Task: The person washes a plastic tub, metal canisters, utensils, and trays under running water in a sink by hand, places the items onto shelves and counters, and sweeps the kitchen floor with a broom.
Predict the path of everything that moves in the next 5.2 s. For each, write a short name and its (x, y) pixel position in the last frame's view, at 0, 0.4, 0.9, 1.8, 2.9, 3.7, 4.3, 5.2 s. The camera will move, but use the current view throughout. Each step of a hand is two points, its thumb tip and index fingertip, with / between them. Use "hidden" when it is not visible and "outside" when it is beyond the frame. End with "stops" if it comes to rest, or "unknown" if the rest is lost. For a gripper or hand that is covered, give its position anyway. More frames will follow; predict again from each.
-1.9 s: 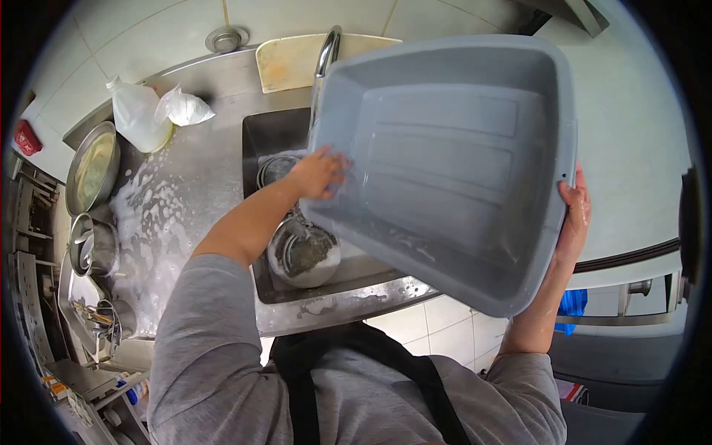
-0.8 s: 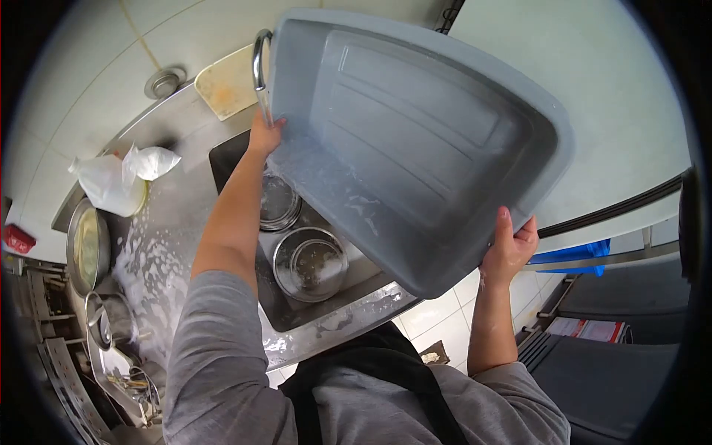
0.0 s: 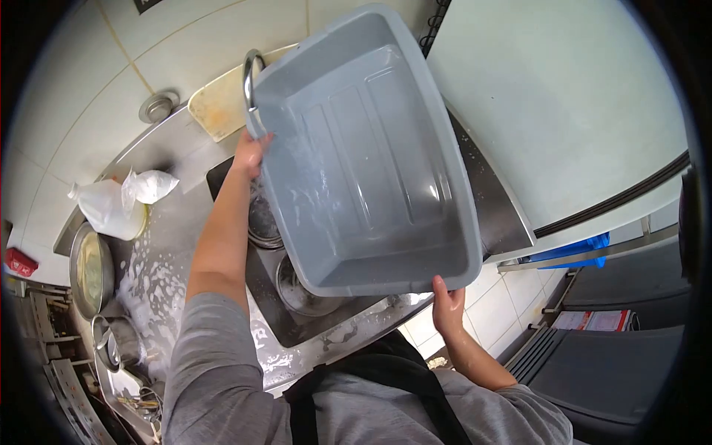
gray plastic tub: (362, 161) (348, 163) (385, 155) (427, 145) (236, 258) (181, 216) (235, 262) (261, 259)
left hand: (272, 137)/(268, 129) (260, 128)/(255, 125) (356, 213)/(333, 199) (370, 176)/(371, 200) (156, 280)/(146, 258) (234, 293)/(212, 300) (328, 350)/(335, 370) (160, 368)/(151, 349)
right hand: (437, 277)/(437, 270) (449, 246)/(458, 248) (451, 290)/(470, 298) (484, 365)/(500, 376) (360, 275)/(356, 261) (233, 170)/(233, 166) outside (377, 217)/(365, 225)

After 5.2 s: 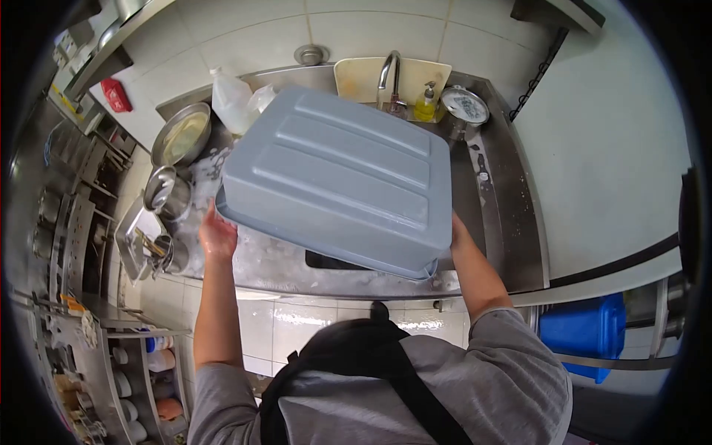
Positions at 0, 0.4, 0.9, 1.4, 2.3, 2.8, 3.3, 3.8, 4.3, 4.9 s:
gray plastic tub: (339, 178) (341, 153) (333, 152) (376, 152) (439, 150) (417, 157) (335, 190) (140, 398) (148, 440) (125, 413)
left hand: (210, 206)/(212, 193) (244, 186)/(247, 185) (245, 204)/(246, 195) (284, 174)/(288, 174) (370, 181)/(381, 188) (337, 175)/(359, 174) (202, 265)/(234, 234) (149, 391)/(150, 373) outside/(175, 438) outside
right hand: (432, 204)/(421, 207) (407, 160)/(397, 164) (404, 134)/(393, 138) (474, 160)/(464, 163) (561, 159)/(560, 141) (574, 101)/(570, 76) (566, 95)/(567, 69) (107, 394)/(94, 394) (125, 429)/(122, 432) (101, 346)/(104, 348)

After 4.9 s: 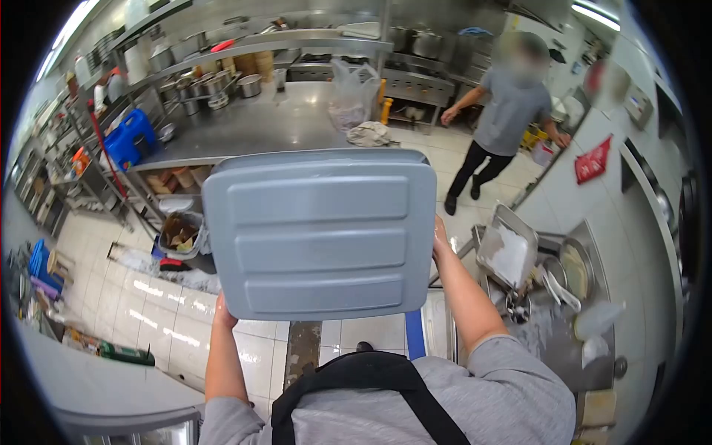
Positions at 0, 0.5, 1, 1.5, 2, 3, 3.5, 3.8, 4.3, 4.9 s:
gray plastic tub: (320, 236) (306, 215) (259, 146) (298, 128) (315, 155) stops
metal canister with utensils and chopsticks: (516, 308) (516, 308) (516, 308) (516, 308) (516, 308) (516, 308) (527, 331) (560, 402) (567, 439) (570, 438)
left hand: (230, 282)/(240, 279) (224, 283)/(233, 278) (230, 224)/(236, 215) (284, 174)/(292, 182) (450, 340)/(455, 336) (516, 340)/(509, 336) (517, 343)/(517, 329) (551, 406)/(557, 398) (572, 436)/(577, 424) (586, 440)/(583, 439)
right hand: (421, 212)/(414, 212) (371, 207)/(366, 216) (398, 277)/(401, 281) (408, 370)/(408, 373) (442, 410)/(442, 404) (569, 421)/(567, 420) (588, 429)/(586, 427) (566, 432)/(563, 425) outside/(566, 444) (564, 442)/(562, 439)

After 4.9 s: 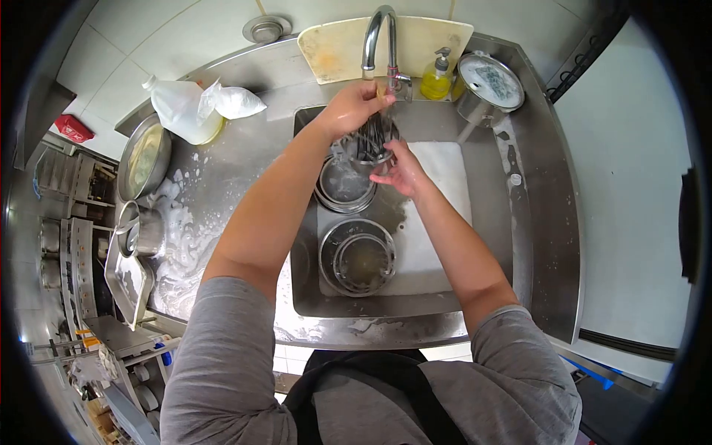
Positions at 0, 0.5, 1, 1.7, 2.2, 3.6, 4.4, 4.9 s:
metal canister with utensils and chopsticks: (372, 141) (374, 149) (371, 145) (373, 162) (358, 131) (359, 161) (366, 147) (368, 143)
left hand: (392, 96)/(390, 101) (371, 163)/(376, 97) (333, 129)/(319, 93) (378, 177)/(376, 118) (333, 113)/(338, 115) (376, 106)/(372, 96) (354, 148)/(328, 100) (373, 129)/(351, 84)
right hand: (387, 144)/(384, 141) (390, 134)/(378, 140) (389, 129)/(377, 136) (384, 137)/(376, 146) (354, 119)/(365, 101) (377, 136)/(370, 132) (384, 134)/(379, 124) (390, 121)/(384, 121)

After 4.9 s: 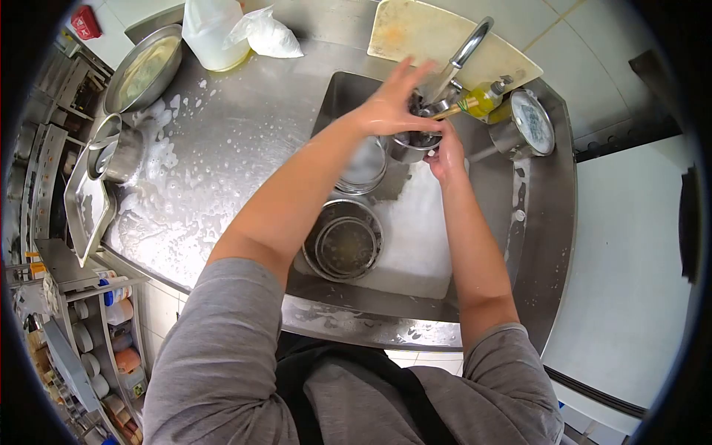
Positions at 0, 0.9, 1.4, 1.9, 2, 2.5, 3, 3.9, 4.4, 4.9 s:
metal canister with utensils and chopsticks: (415, 133) (450, 109) (427, 138) (417, 151) (414, 146) (410, 153) (407, 132) (426, 140) (411, 148) (420, 133)
left hand: (430, 123)/(427, 71) (420, 106)/(425, 102) (438, 102)/(420, 78) (453, 114)/(450, 107) (452, 109)/(450, 105) (431, 128)/(428, 99) (385, 96)/(374, 93) (461, 110)/(455, 99) (449, 111)/(450, 96) (428, 109)/(413, 105)
right hand: (439, 121)/(431, 118) (396, 104)/(404, 86) (449, 125)/(443, 108) (439, 137)/(431, 122) (438, 137)/(431, 123) (438, 134)/(430, 125) (427, 116)/(419, 102) (451, 130)/(449, 115) (439, 132)/(435, 120) (438, 110)/(428, 99)

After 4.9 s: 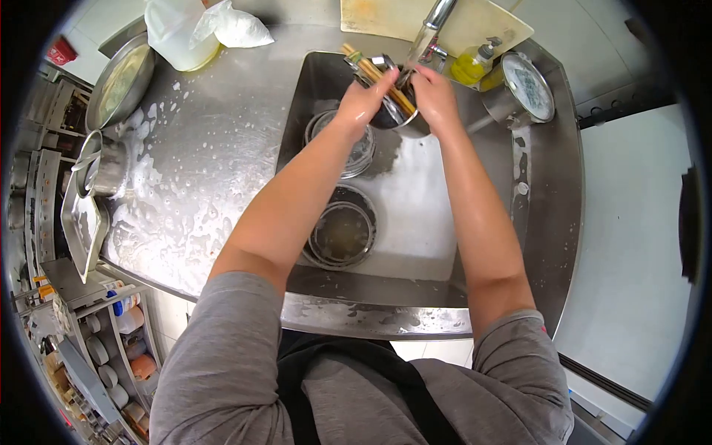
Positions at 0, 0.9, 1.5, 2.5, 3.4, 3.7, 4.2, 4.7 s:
metal canister with utensils and chopsticks: (400, 106) (398, 99) (400, 117) (419, 92) (232, 175) (95, 286) (79, 350) (77, 358)
left hand: (404, 78)/(391, 77) (385, 88)/(384, 89) (385, 117)/(396, 127) (401, 91)/(414, 101) (199, 187)/(223, 151) (85, 300)/(93, 267) (84, 361)/(84, 350) (79, 361)/(79, 357)
right hand: (418, 78)/(406, 68) (425, 90)/(422, 73) (458, 241)/(463, 222) (455, 325)/(465, 311) (418, 85)/(414, 85) (298, 49)/(295, 51) (96, 187)/(108, 166) (112, 162)/(114, 162)

